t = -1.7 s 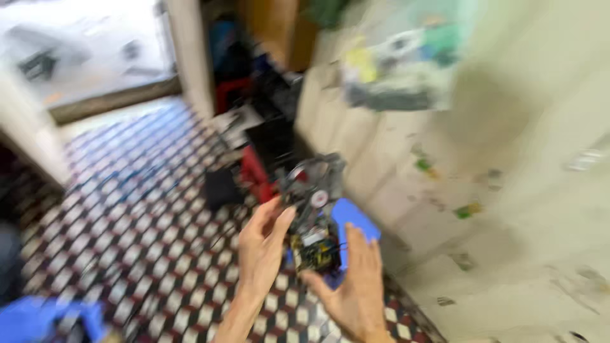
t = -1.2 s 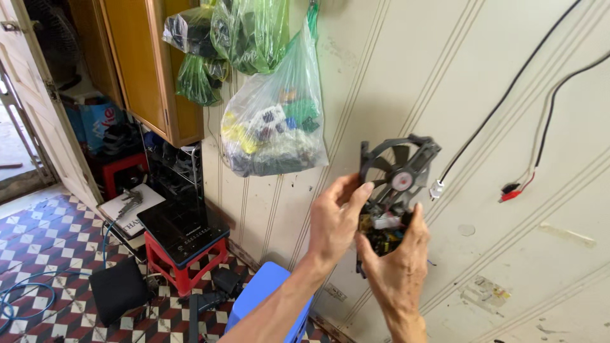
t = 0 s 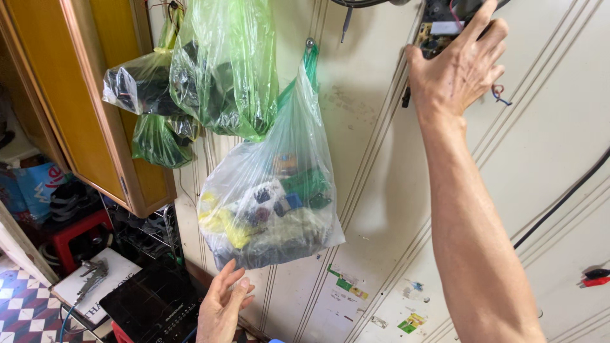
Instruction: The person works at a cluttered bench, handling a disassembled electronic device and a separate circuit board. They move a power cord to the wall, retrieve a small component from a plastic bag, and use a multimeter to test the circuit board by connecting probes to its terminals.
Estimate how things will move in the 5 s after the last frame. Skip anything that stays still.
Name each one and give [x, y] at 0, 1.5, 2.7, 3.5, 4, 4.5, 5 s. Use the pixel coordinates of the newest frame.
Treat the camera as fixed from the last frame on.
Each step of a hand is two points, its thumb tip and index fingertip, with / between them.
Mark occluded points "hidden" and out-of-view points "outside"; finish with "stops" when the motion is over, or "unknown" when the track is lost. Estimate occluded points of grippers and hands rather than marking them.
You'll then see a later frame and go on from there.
left hand: [244, 277]/[232, 264] outside unknown
right hand: [414, 55]/outside outside unknown

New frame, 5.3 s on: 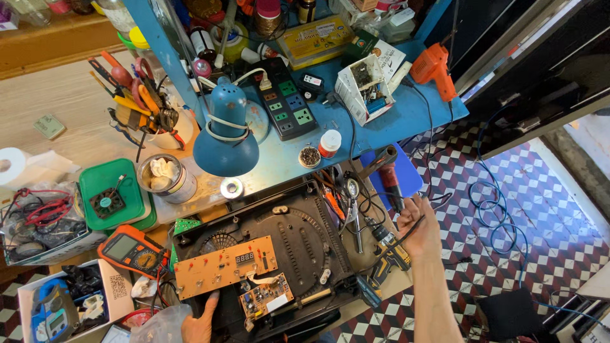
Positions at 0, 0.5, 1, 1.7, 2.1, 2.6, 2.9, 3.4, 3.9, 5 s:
open black cooktop base with circuit boards: [262, 265] [260, 271] [262, 270] [277, 283] [320, 341] outside outside outside outside hidden
black power cord: [417, 221] [372, 174] [388, 169] [550, 280] outside outside outside outside hidden hidden
left hand: [215, 296]/[207, 300] [213, 301]/[201, 288] [214, 297]/[202, 285] [211, 310]/[206, 309] [266, 334]/[262, 319] outside outside outside outside [196, 309]/[123, 314]
right hand: [422, 200]/[414, 199] [353, 188]/[364, 175] [379, 178]/[380, 173] [528, 261]/[516, 250] outside outside outside outside outside outside/[336, 315]

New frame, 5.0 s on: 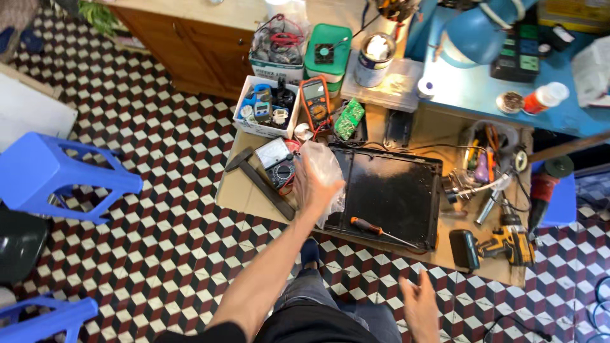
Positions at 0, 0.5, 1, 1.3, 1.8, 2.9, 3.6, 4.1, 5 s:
small clear plastic bag: [320, 176] [364, 172] [379, 173] [396, 147] [382, 161] [374, 179] [382, 189] [389, 187] [389, 187]
left hand: [341, 181]/[302, 149] [356, 159]/[353, 167] [344, 162]/[343, 171] [404, 170]/[410, 161] [362, 177]/[356, 170] [377, 211]/[371, 170] [404, 202]/[391, 182] [391, 189]/[385, 186] [391, 189]/[390, 185]
right hand: [403, 280]/[421, 269] [369, 194]/[362, 187] [398, 202]/[393, 203] [400, 190]/[396, 180] [406, 186]/[401, 170] [411, 187]/[408, 186] [406, 193]/[401, 198] [410, 191]/[400, 197] [410, 191]/[401, 190]

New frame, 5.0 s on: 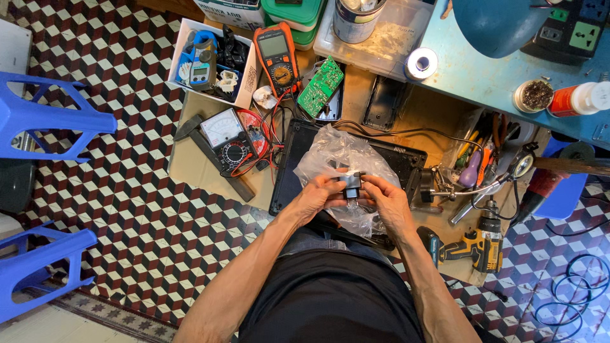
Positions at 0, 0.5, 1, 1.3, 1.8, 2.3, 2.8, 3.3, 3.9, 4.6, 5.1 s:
small clear plastic bag: [345, 171] [345, 171] [365, 191] [368, 185] [397, 219] [354, 326] outside outside outside outside outside
small black component: [352, 185] [366, 188] [483, 70] [483, 70] [483, 70] [483, 70] [483, 70] hidden hidden hidden hidden
left hand: [342, 182]/[348, 172] [347, 183]/[349, 177] [355, 214]/[349, 180] [349, 208]/[349, 172] [346, 209]/[347, 171] [411, 267]/[417, 244] outside/[375, 340] outside outside outside unknown
right hand: [367, 184]/[361, 177] [376, 180]/[374, 172] [473, 104]/[474, 96] [361, 239]/[368, 211] [346, 252]/[345, 241] [314, 326]/[321, 314] outside outside outside outside outside

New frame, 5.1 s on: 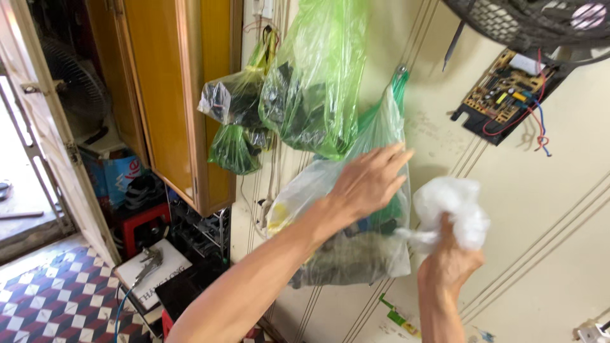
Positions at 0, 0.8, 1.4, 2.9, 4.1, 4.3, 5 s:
small clear plastic bag: [448, 212] [443, 145] [406, 194] [334, 195] [422, 183] [471, 168] [429, 112]
large clear bag of parts: [348, 224] [319, 222] [309, 201] [318, 194] [338, 230] [352, 225] [341, 217]
left hand: [405, 179]/[409, 149] [343, 171]/[334, 165] [315, 164]/[325, 143] [308, 159]/[322, 150] [363, 193]/[368, 167] [376, 179]/[375, 153] [329, 159]/[327, 167]
right hand: [447, 215]/[458, 206] [440, 150]/[445, 143] [405, 199]/[406, 194] [358, 200]/[342, 178] [429, 184]/[427, 170] [478, 174]/[485, 158] [428, 115]/[439, 104]

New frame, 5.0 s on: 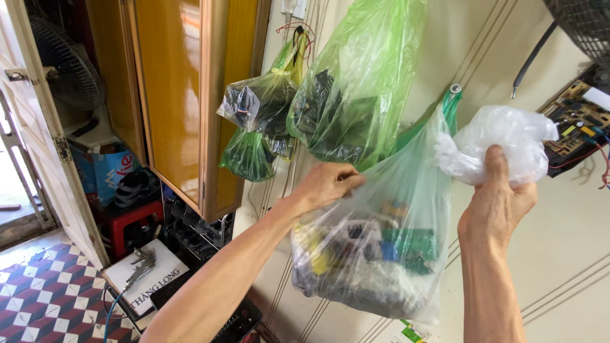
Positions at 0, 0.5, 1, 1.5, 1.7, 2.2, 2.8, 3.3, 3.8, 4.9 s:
small clear plastic bag: [498, 145] [383, 188] [328, 218] [322, 208] [329, 212] [369, 199] [415, 184] [399, 187] hidden hidden
large clear bag of parts: [370, 238] [376, 258] [379, 238] [374, 233] [363, 244] [383, 236] [394, 203] [384, 211] [464, 234] [449, 221]
teal green bag of parts: [410, 224] [410, 224] [410, 224] [410, 224] [410, 224] [410, 224] [410, 224] [410, 224] [339, 203] [337, 193]
left hand: [364, 179]/[359, 185] [371, 218]/[369, 221] [333, 178]/[327, 173] [307, 185]/[302, 164] [341, 156]/[351, 139] [446, 78]/[455, 62] [370, 250]/[354, 191] [327, 218]/[306, 180] outside/[546, 339] [355, 268]/[344, 232]
right hand: [494, 148]/[503, 135] [393, 189]/[392, 161] [341, 222]/[346, 206] [333, 191]/[334, 192] [341, 177]/[332, 161] [459, 85]/[457, 95] [449, 212]/[461, 197] [437, 257]/[456, 247] [413, 324]/[419, 305] [475, 284]/[503, 280]

